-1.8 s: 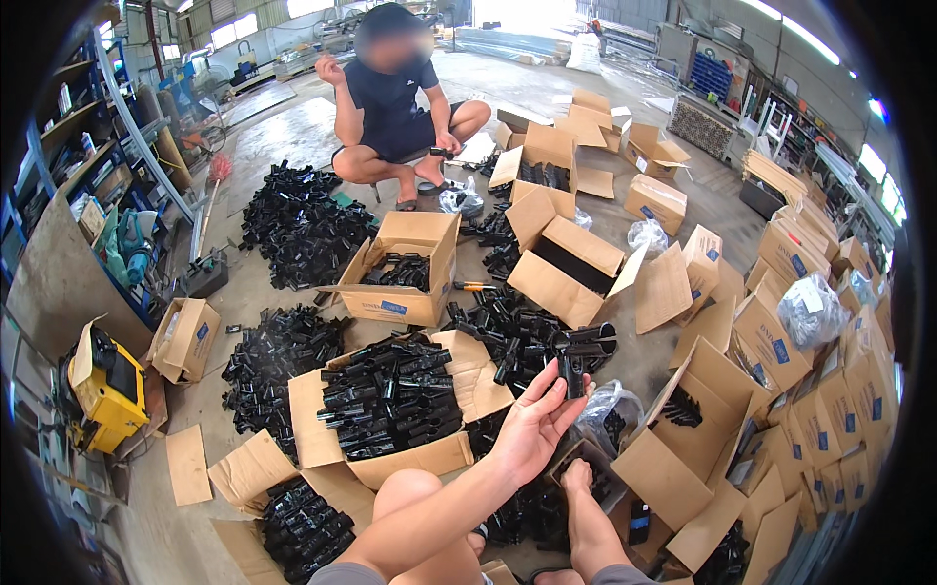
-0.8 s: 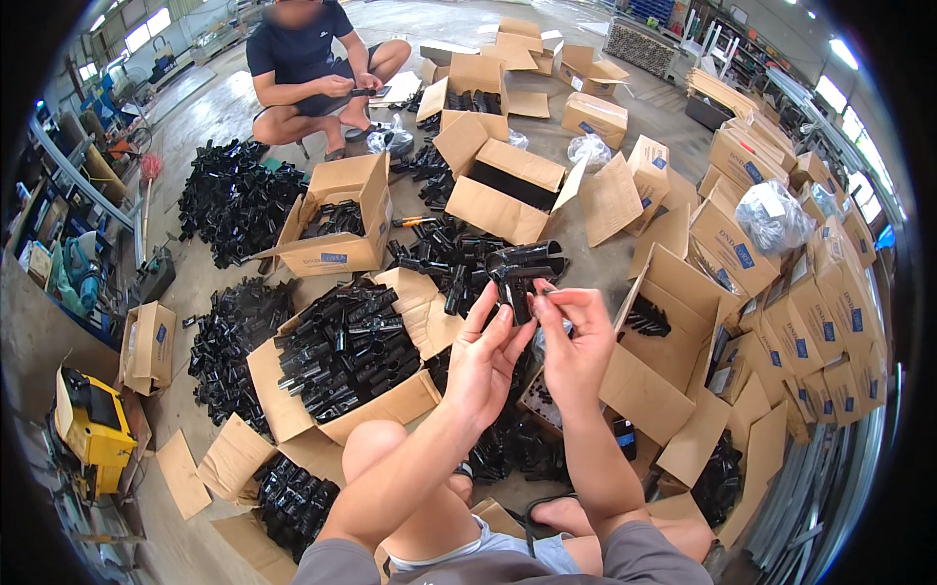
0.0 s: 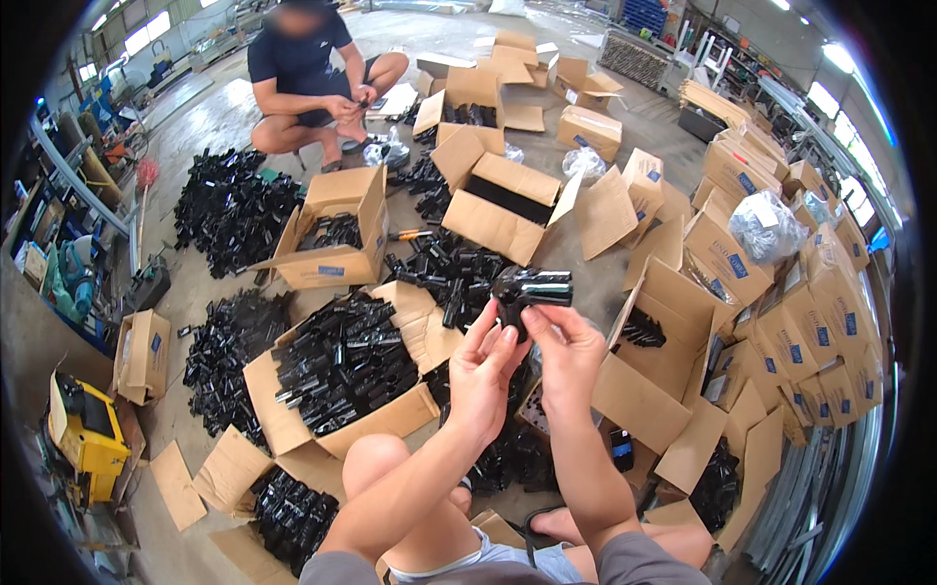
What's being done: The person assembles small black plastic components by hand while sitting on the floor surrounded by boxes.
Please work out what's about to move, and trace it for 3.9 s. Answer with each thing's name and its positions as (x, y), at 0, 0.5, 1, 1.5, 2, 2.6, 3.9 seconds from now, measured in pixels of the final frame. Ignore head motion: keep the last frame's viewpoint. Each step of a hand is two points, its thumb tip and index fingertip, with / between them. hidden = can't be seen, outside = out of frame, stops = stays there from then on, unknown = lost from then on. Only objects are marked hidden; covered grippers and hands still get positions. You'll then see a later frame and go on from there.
black pipe joint assembly: (523, 292) (529, 298) (531, 300) (534, 301) (532, 303) (543, 300) (727, 510)
left hand: (510, 333)/(494, 299) (514, 336)/(496, 303) (519, 337)/(501, 303) (520, 338)/(503, 304) (519, 340)/(502, 307) (524, 337)/(509, 306) (542, 476)/(544, 448)
right hand: (526, 314)/(530, 305) (533, 317)/(534, 312) (535, 319)/(537, 313) (536, 322)/(540, 313) (537, 325)/(541, 314) (546, 326)/(551, 310) (745, 508)/(739, 507)

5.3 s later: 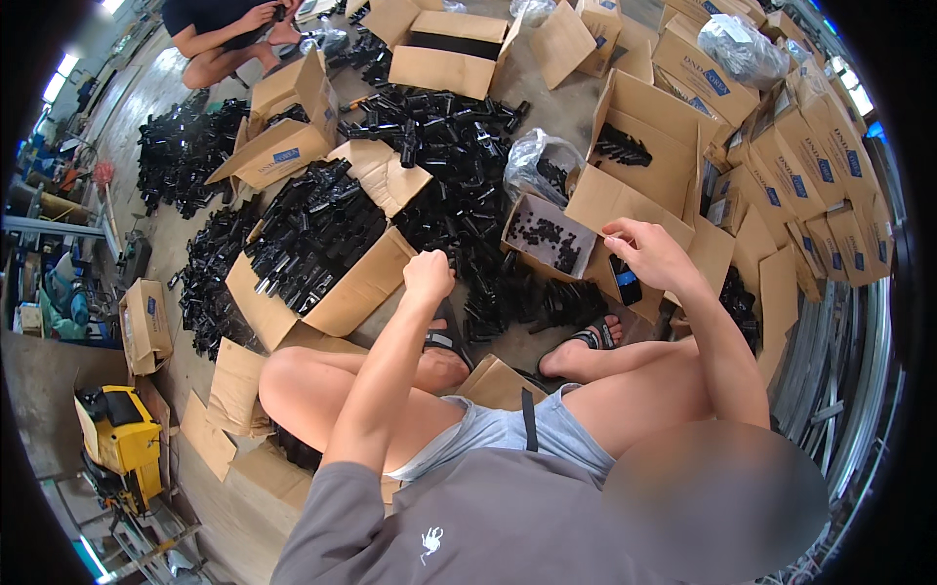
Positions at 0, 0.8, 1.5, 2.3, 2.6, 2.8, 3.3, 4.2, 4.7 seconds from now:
black pipe joint half: hidden (439, 259) (408, 242) (486, 286) (492, 326) (498, 347) (506, 361) (494, 292) (496, 249)
black pipe joint half: hidden hidden (577, 294) (523, 303) (510, 322) (513, 335) (519, 342) (509, 283) (509, 246)
left hand: (449, 272)/(440, 269) (433, 236)/(451, 253) (384, 236)/(411, 223) (514, 300)/(513, 290) (520, 351)/(515, 325) (520, 372)/(515, 340) (518, 387)/(509, 361) (499, 310)/(493, 294) (486, 247)/(471, 219)
right hand: (611, 241)/(610, 234) (556, 318)/(579, 310) (580, 302)/(582, 303) (539, 316)/(548, 305) (520, 339)/(521, 313) (523, 355)/(524, 325) (526, 368)/(524, 347) (514, 294)/(511, 282) (511, 254)/(506, 250)

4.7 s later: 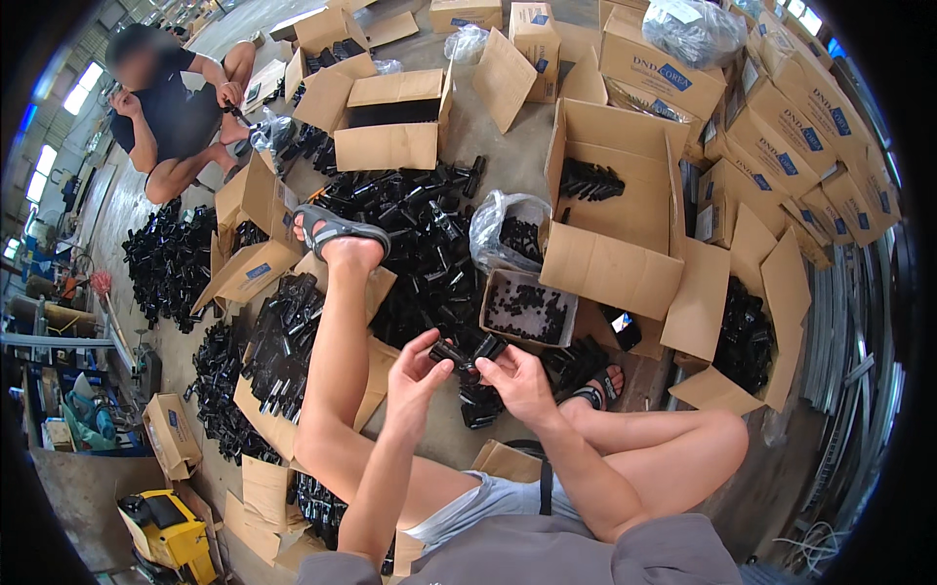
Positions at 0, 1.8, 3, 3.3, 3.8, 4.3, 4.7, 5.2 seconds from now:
black pipe joint half: (463, 360) (409, 314) (471, 390) (481, 403) (469, 399) (441, 392) (436, 391) (455, 394)
black pipe joint half: (476, 354) (416, 307) (485, 380) (494, 391) (480, 384) (448, 389) (443, 389) (462, 392)
left hand: (451, 364)/(433, 332) (379, 316)/(377, 299) (453, 418)/(407, 376) (470, 435)/(429, 406) (474, 423)/(417, 376) (421, 379)/(447, 374) (418, 385)/(445, 381) (437, 390)/(454, 383)
right hand: (478, 363)/(475, 356) (496, 272)/(492, 266) (512, 378)/(505, 366) (517, 383)/(511, 374) (500, 370)/(479, 373) (446, 375)/(457, 365) (551, 304)/(552, 305) (547, 304)/(550, 301)

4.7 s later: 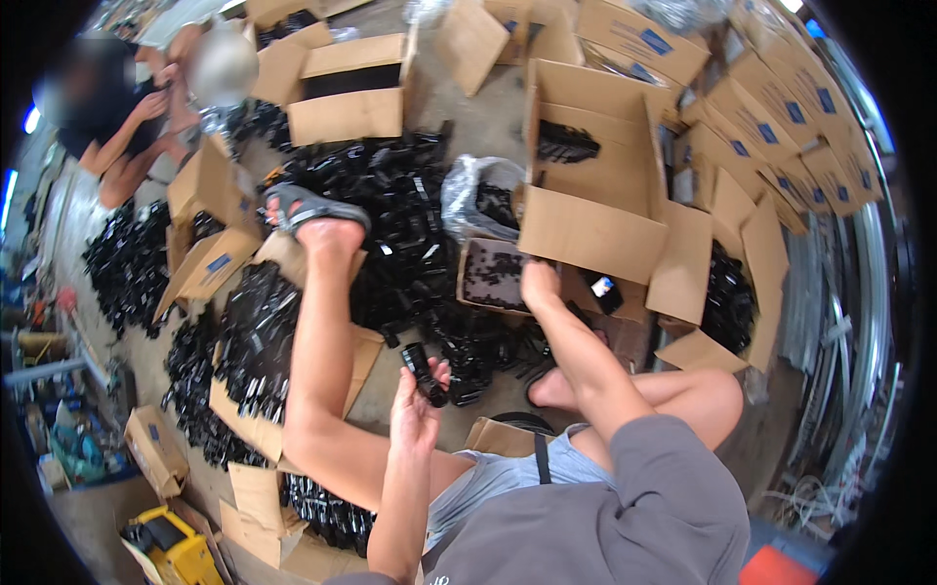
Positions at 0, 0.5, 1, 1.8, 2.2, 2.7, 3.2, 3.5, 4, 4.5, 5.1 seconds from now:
black pipe joint half: (422, 374) (443, 375) (444, 343) (442, 350) (440, 354) (444, 345) (465, 341) (463, 340) (465, 338) stops
black pipe joint half: (429, 371) (450, 373) (451, 341) (451, 348) (450, 352) (454, 343) (474, 338) (473, 337) (474, 334) stops
left hand: (402, 370)/(430, 362) (423, 374)/(440, 364) (443, 358)/(435, 340) (443, 370)/(427, 347) (443, 370)/(427, 347) (446, 367)/(429, 345) (466, 350)/(451, 331) stops
right hand: (529, 271)/(531, 272) (526, 272)/(529, 268) (468, 351)/(471, 339) (471, 371)/(473, 359) (473, 370)/(473, 358) (477, 366)/(480, 354) (490, 349)/(489, 345) (482, 354)/(485, 345) (483, 349)/(488, 341) (483, 351)/(486, 341) (480, 349)/(485, 323)

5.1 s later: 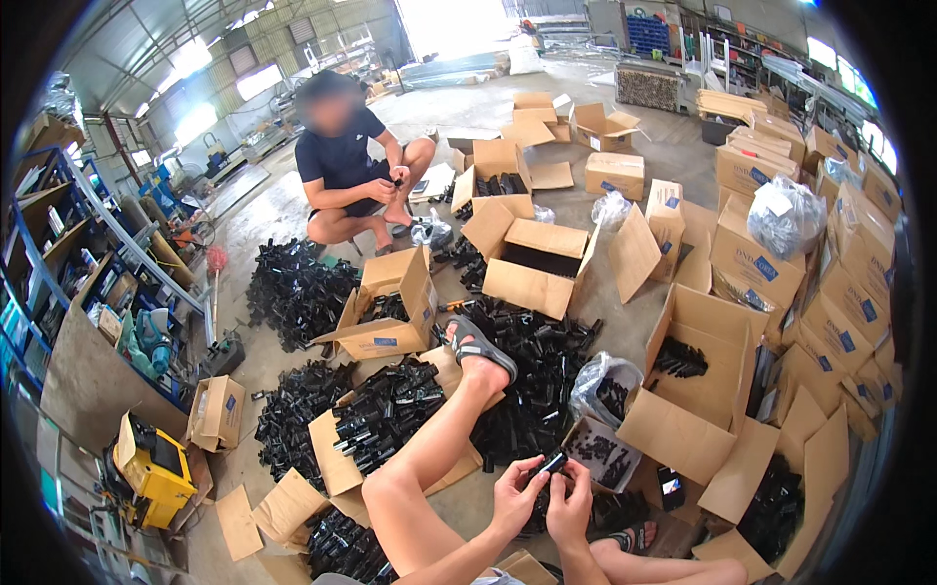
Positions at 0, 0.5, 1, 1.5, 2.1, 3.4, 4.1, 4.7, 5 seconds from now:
black pipe joint half: (550, 467) (549, 474) (567, 472) (543, 478) (529, 473) (517, 472) (505, 454) (502, 466) (502, 470)
black pipe joint half: (556, 465) (556, 470) (573, 465) (550, 476) (535, 473) (522, 469) (511, 452) (506, 461) (506, 466)
small black bolt: hidden hidden hidden hidden hidden hidden (561, 402) (516, 457) (513, 463)
left hand: (546, 476)/(542, 460) (546, 485)/(547, 468) (557, 500)/(560, 489) (537, 488)/(541, 469) (525, 478)/(526, 465) (520, 477)/(516, 468) (510, 462)/(506, 454) (509, 475)/(504, 460) (510, 479)/(506, 464)
right hand: (555, 479)/(567, 465) (558, 475)/(566, 461) (579, 462)/(584, 454) (563, 473)/(575, 448) (545, 473)/(548, 462) (610, 394)/(611, 397) (565, 406)/(571, 398) (523, 460)/(527, 454) (522, 469)/(525, 463)

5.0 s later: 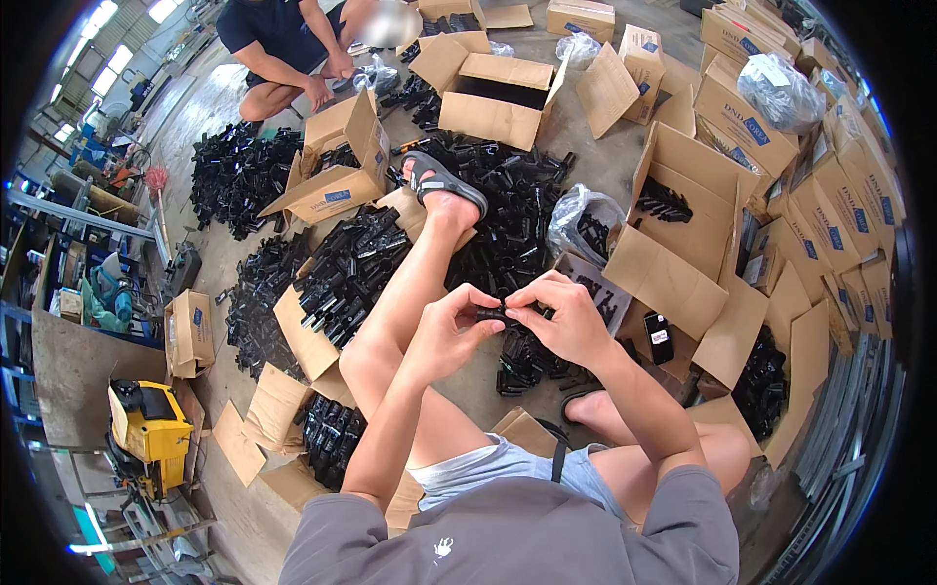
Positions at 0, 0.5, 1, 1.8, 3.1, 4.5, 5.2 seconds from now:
black pipe joint half: (490, 314) (491, 307) (488, 320) (495, 317) (506, 340) (487, 278) (499, 278)
black pipe joint half: (495, 309) (495, 302) (492, 313) (499, 308) (511, 334) (493, 272) (506, 271)
small black nut: hidden hidden hidden hidden hidden (516, 271) (502, 289)
left hand: (501, 326)/(493, 308) (493, 317)/(495, 288) (487, 333)/(492, 290) (488, 332)/(490, 284) (492, 344)/(493, 338) (477, 298)/(485, 290) (490, 307)/(480, 298)
right hand: (515, 311)/(517, 303) (516, 315)/(509, 293) (519, 320)/(508, 305) (529, 318)/(516, 302) (510, 306)/(514, 316) (527, 276)/(528, 269) (509, 293)/(510, 290)

